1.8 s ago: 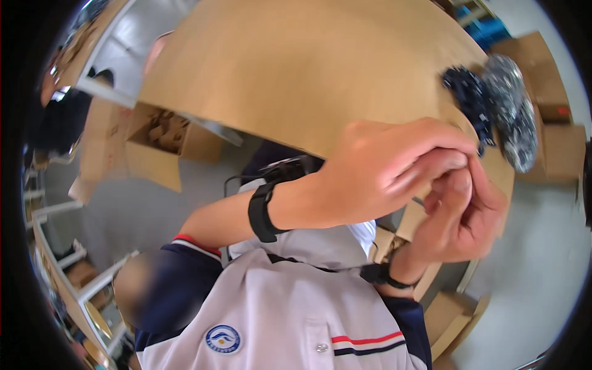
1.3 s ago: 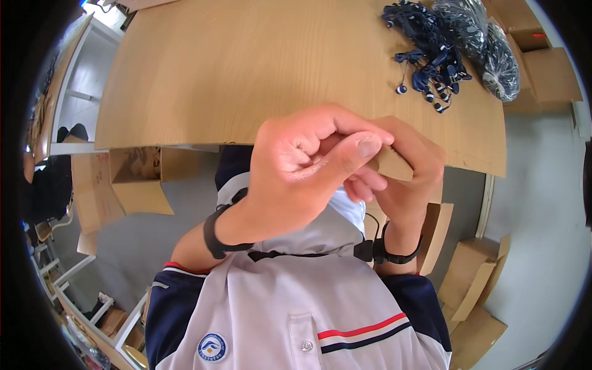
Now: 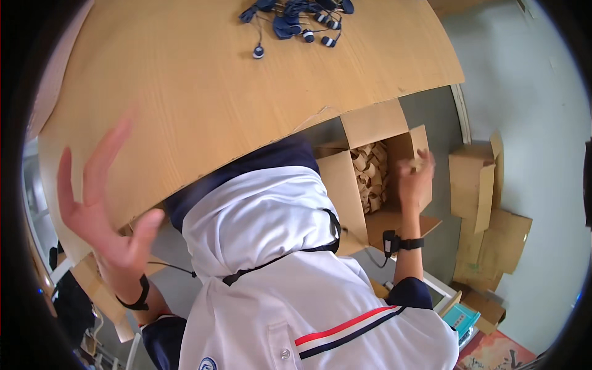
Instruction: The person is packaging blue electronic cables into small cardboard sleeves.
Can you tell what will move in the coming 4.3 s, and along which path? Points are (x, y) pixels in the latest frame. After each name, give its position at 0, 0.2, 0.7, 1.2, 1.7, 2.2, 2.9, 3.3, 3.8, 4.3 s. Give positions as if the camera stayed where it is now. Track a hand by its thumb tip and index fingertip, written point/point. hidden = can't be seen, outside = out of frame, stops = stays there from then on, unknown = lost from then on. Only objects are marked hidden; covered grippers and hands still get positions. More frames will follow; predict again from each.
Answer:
bunch of flat brown cardboard sleeves: hidden hidden hidden hidden hidden hidden hidden (127, 214) (70, 259) (57, 82)
left hand: (154, 211)/(108, 131) (135, 205)/(105, 144) (108, 233)/(78, 222) (119, 224)/(123, 241) (135, 205)/(142, 216) (141, 195)/(143, 209) (135, 200)/(123, 210) (128, 211)/(123, 216) (70, 258)/(66, 256) unknown
right hand: (411, 160)/(434, 154) (397, 167)/(419, 156) (228, 230)/(210, 226) (149, 189)/(116, 189) (157, 208)/(129, 192) (164, 212)/(132, 191) (159, 229)/(127, 207) (167, 223)/(151, 200) (145, 212)/(118, 213) (164, 215)/(130, 212)

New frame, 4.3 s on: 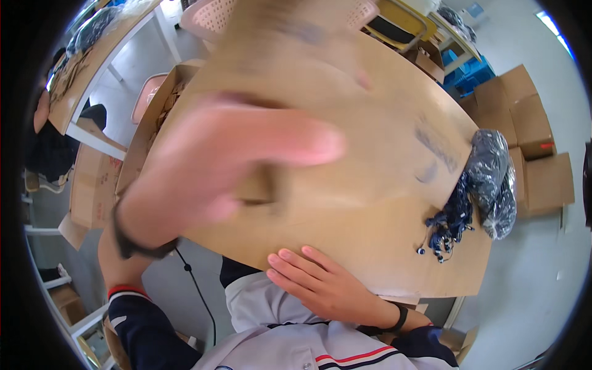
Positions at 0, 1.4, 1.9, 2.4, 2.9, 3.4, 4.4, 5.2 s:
bunch of flat brown cardboard sleeves: (338, 120) (385, 143) stops
bunch of flat brown cardboard sleeves: hidden hidden hidden hidden hidden (189, 195) (103, 146) (379, 165)
left hand: (296, 155)/(313, 126) (381, 229)/(413, 207) (231, 185)/(228, 83) (163, 185)/(153, 189) (194, 206)/(181, 195) (190, 204)/(183, 191) (68, 178)/(59, 119) (241, 136)/(241, 54)
right hand: (306, 290)/(279, 268) (295, 301)/(276, 282) (306, 289)/(282, 267) (313, 268)/(291, 248) (320, 285)/(314, 261) (317, 274)/(311, 263) (333, 287)/(312, 266) (338, 292)/(316, 273)

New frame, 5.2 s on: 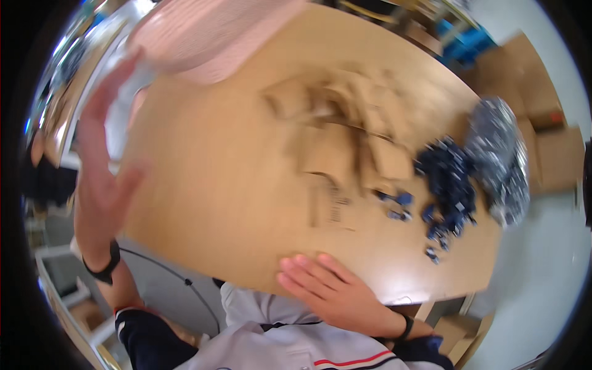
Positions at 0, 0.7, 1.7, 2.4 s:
left hand: (148, 153)/(129, 72) (185, 207)/(178, 204) (197, 184)/(188, 177) (196, 191)/(195, 186)
right hand: (312, 302)/(282, 282) (284, 279)/(259, 251) (241, 294)/(217, 265) (242, 291)/(241, 277)

